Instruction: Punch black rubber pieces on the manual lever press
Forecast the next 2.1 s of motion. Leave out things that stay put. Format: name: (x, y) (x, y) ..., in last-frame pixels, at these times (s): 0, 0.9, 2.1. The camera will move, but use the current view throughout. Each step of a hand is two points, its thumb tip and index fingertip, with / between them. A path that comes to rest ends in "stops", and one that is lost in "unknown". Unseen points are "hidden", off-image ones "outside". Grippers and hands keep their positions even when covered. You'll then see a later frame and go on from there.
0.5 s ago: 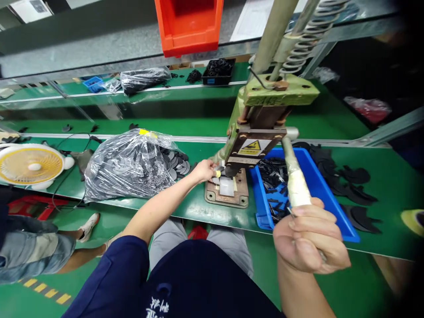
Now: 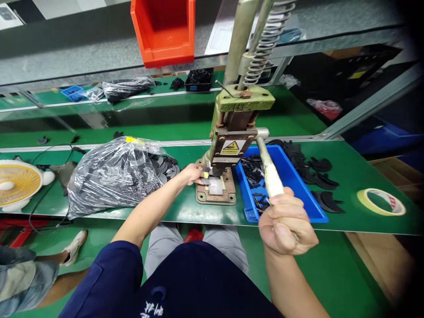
black curved rubber piece: hidden (184, 171) (203, 177)
left hand: (210, 176)/(204, 172) (179, 167)/(180, 167) (198, 172)/(196, 170)

